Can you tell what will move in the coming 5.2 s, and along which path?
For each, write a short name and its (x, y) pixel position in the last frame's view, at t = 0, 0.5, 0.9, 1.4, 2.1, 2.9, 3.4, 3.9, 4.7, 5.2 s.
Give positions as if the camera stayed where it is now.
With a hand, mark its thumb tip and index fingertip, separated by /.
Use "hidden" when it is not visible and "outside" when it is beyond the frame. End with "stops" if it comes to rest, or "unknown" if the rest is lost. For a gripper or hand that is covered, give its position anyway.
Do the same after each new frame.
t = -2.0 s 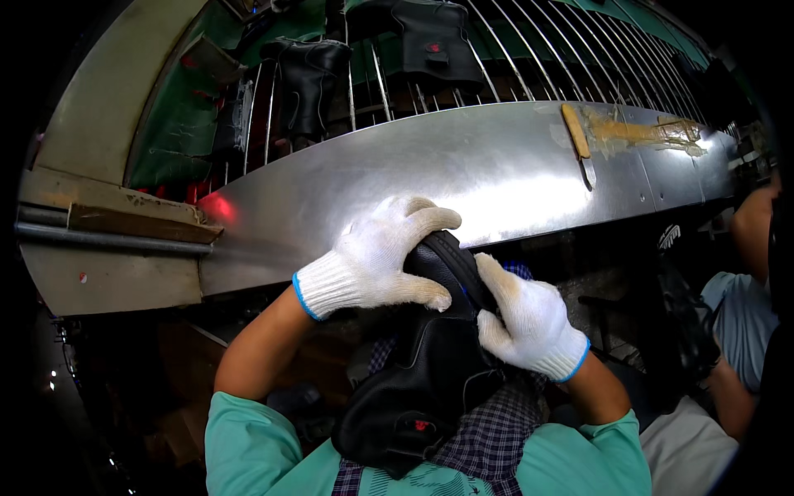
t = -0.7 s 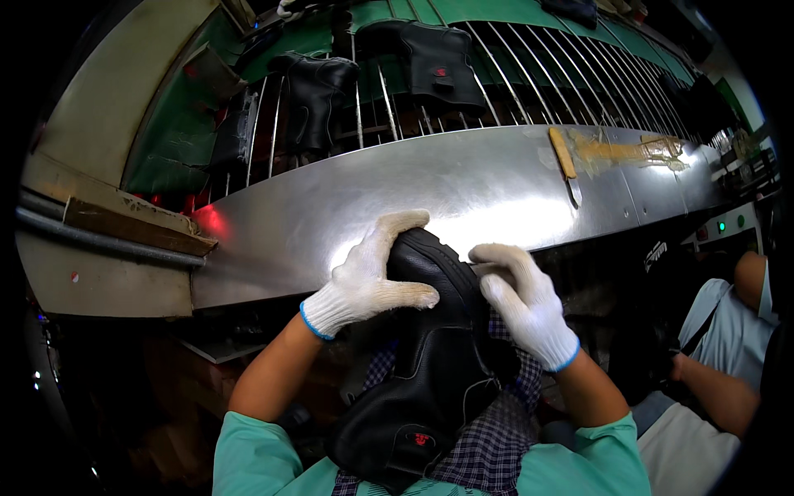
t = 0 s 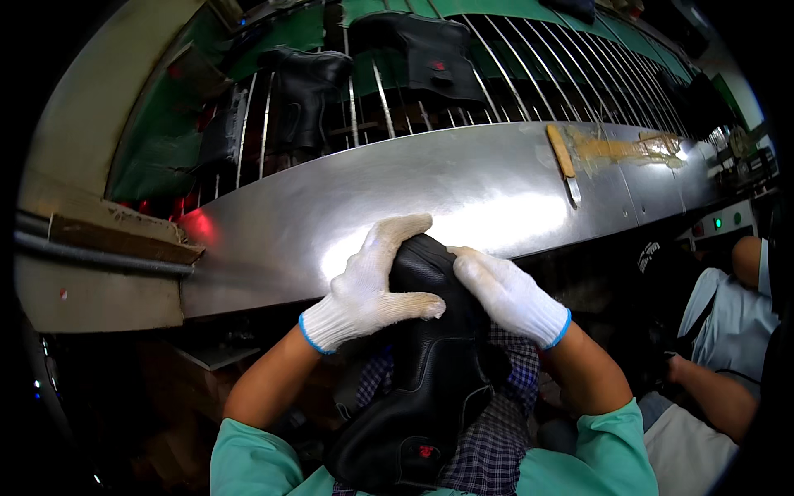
black boot with treaded sole: (428, 370) (423, 372) (411, 376) (429, 422) (403, 356) (391, 356) (437, 349) (414, 311) (414, 302) (418, 301)
left hand: (443, 316)/(417, 221) (436, 311)/(416, 219) (435, 343)/(422, 246) (489, 384)/(438, 261) (396, 388)/(408, 312) (371, 384)/(382, 309) (416, 307)/(440, 292) (468, 406)/(439, 360) (460, 388)/(426, 342) (463, 389)/(433, 309)
right hand: (462, 259)/(449, 256) (429, 255)/(431, 256) (475, 303)/(463, 249) (451, 375)/(444, 263) (504, 325)/(467, 295) (507, 339)/(492, 330) (462, 422)/(468, 378) (471, 396)/(472, 346) (475, 393)/(471, 327) (479, 387)/(467, 289)

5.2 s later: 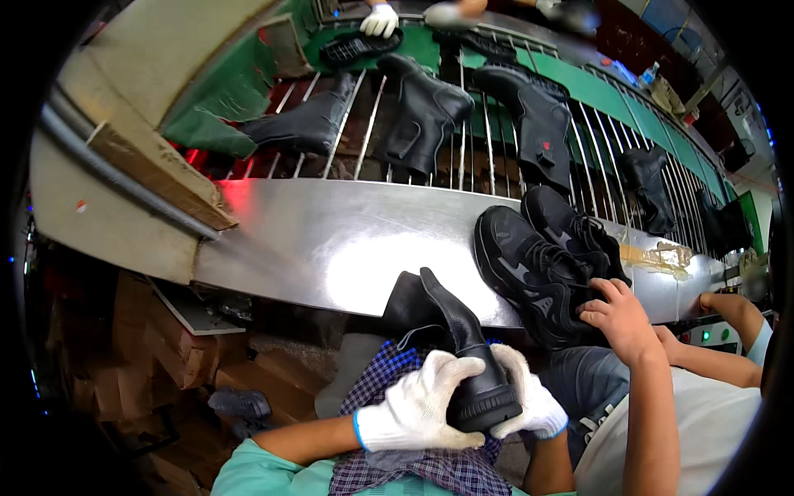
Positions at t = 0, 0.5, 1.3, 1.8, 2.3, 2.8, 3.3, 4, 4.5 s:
black boot with treaded sole: (457, 347) (451, 379) (459, 263) (396, 197) (372, 216) (406, 231) (360, 257) (299, 292) (292, 308)
knife with wooden handle: (602, 264) (602, 264) (602, 264) (602, 264) (602, 264) (578, 240) (554, 218) (396, 372) (371, 293)
left hand: (477, 438)/(475, 359) (408, 398)/(436, 349) (425, 329)/(394, 244) (400, 207)/(420, 97) (381, 208)/(376, 101) (367, 165)/(382, 85) unknown
right hand: (488, 439)/(497, 348) (466, 391)/(458, 334) (525, 256)/(515, 223) (503, 140)/(507, 110) (420, 225)/(464, 161) (550, 232)/(574, 209) (541, 232)/(546, 212) (394, 401)/(391, 358) (409, 321)/(402, 281)

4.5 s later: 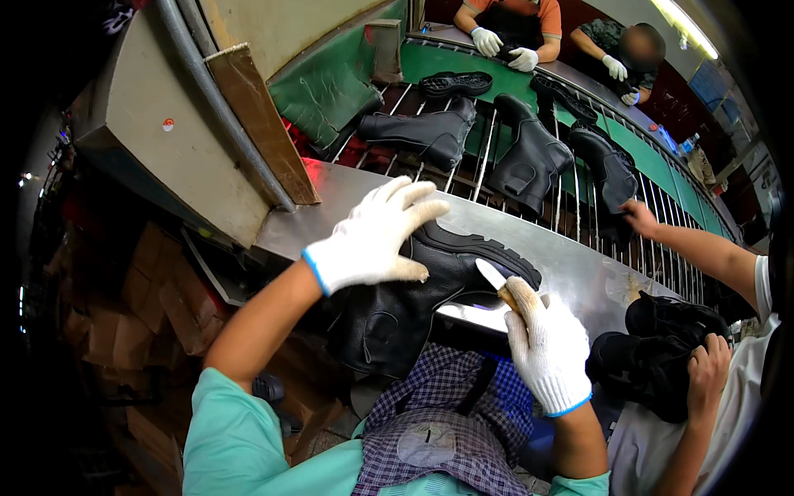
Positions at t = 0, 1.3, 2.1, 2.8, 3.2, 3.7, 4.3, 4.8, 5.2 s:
black boot with treaded sole: (409, 295) (409, 291) (406, 281) (401, 277) (404, 275) (395, 272) stops
knife with wooden handle: (505, 288) (432, 259) (482, 277) (474, 250) (456, 283) (435, 248) (470, 272) (463, 267) (528, 276)
left hand: (414, 263)/(432, 226) (428, 268)/(441, 219) (452, 276)/(467, 230) (451, 279)/(465, 236) (436, 266)/(450, 219) (401, 269)/(425, 220) (453, 271)/(468, 221) (449, 265)/(466, 222) (459, 266)/(461, 219)
right hand: (516, 317)/(518, 284) (448, 301)/(443, 266) (486, 312)/(492, 280) (484, 293)/(487, 257) (461, 323)/(462, 290) (438, 294)/(434, 245) (469, 304)/(477, 266) (461, 295)/(461, 259) (519, 299)/(536, 271)

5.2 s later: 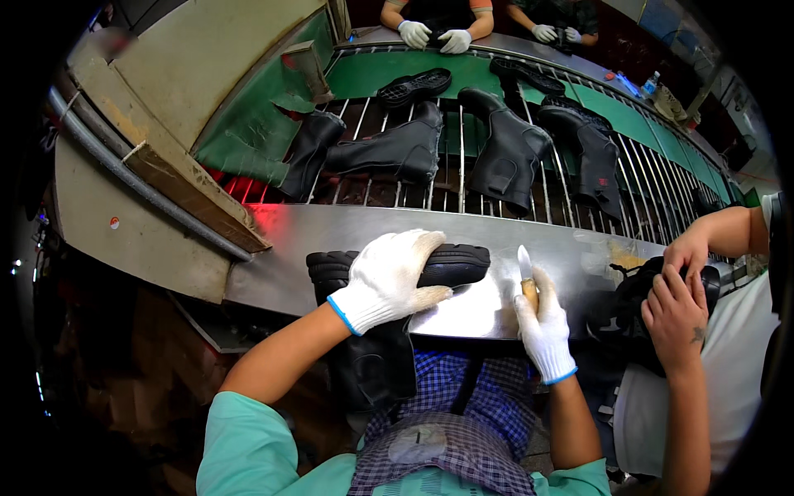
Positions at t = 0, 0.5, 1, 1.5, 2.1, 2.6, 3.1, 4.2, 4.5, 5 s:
black boot with treaded sole: (387, 312) (376, 305) (369, 276) (434, 258) (511, 362) (443, 436) (415, 410) (411, 409) stops
left hand: (452, 292)/(444, 240) (340, 334)/(307, 297) (372, 266)/(335, 190) (461, 266)/(465, 177) (530, 427)/(579, 408) (436, 377)/(445, 373) (432, 392)/(436, 365) (415, 387)/(423, 366) (413, 385)/(425, 363) (432, 382)/(444, 354)
right hand: (522, 302)/(535, 268) (447, 286)/(450, 233) (469, 279)/(466, 250) (495, 226)/(504, 172) (564, 416)/(609, 372) (512, 487)/(546, 465) (499, 402)/(480, 375) (471, 414)/(476, 384) (448, 423)/(465, 384) (455, 394)/(473, 371)

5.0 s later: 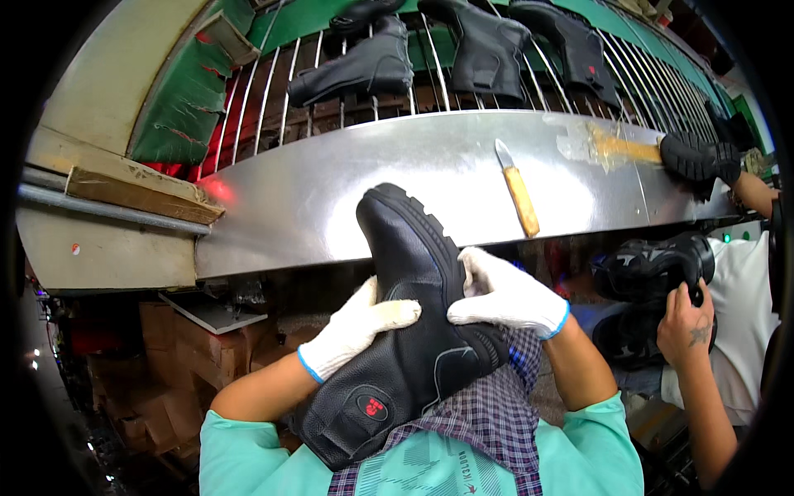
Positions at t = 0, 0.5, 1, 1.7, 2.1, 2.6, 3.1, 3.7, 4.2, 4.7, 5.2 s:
black boot with treaded sole: (403, 335) (405, 328) (410, 282) (626, 61) (626, 61) (626, 61) (626, 61) hidden hidden hidden hidden
knife with wooden handle: (516, 188) (516, 188) (516, 188) (516, 188) (516, 188) (516, 188) (516, 188) (516, 188) (515, 179) (514, 170) (570, 167)
black rubber sole: (365, 12) (365, 12) (365, 12) (365, 12) (365, 12) (365, 12) (365, 10) (260, 47) (334, 202) (352, 177) (434, 165)
left hand: (420, 308)/(432, 272) (413, 303)/(423, 269) (351, 237)/(372, 222) (314, 175)/(307, 159) (297, 101)/(290, 100) (305, 96)/(300, 94) (343, 34)/(343, 27) (316, 105)/(291, 81) (389, 241)/(351, 217) (368, 200)/(342, 175) (437, 197)/(420, 164)
right hand: (451, 317)/(469, 287) (433, 276)/(442, 234) (472, 271)/(455, 232) (651, 86)/(642, 82) (517, 97)/(517, 84) (513, 113)/(513, 114) (512, 116)/(510, 115) (499, 93)/(503, 95) (512, 84)/(510, 86) (522, 199)/(521, 174) (510, 154)/(521, 129)

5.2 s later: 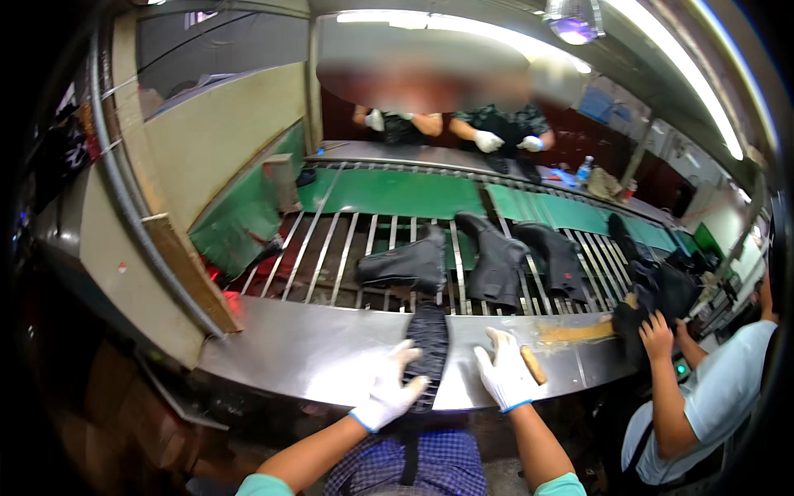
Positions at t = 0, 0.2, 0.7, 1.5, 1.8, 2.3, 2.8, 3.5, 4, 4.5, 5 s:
black rubber sole: (426, 356) (441, 358) (427, 355) (439, 317) (429, 319) (426, 320) (422, 321) (418, 320) (397, 344) (373, 349) (373, 349)
black rubber sole: (305, 176) (305, 176) (305, 176) (305, 176) (305, 176) (305, 176) (337, 179) (358, 241) (271, 333) (259, 341) (259, 341)
black boot upper without sole: (409, 265) (409, 265) (409, 265) (409, 265) (409, 265) (409, 265) (409, 265) (409, 265) (409, 265) (409, 265) (464, 231)
left hand: (423, 379)/(415, 353) (418, 372)/(413, 350) (325, 329)/(315, 311) (337, 207)/(326, 195) (327, 178)/(313, 170) (284, 152)/(270, 151) (346, 196)/(343, 185) (382, 266)/(377, 236) (289, 353)/(266, 319) (344, 363)/(340, 352) (335, 361)/(334, 353)
right hand: (483, 352)/(495, 332) (463, 332)/(472, 315) (430, 303)/(428, 292) (448, 312)/(445, 306) (444, 324)/(443, 319) (441, 337)/(452, 322) (433, 330)/(442, 318) (436, 300)/(448, 278) (398, 367)/(393, 351) (423, 300)/(444, 274) (463, 247)/(472, 245)

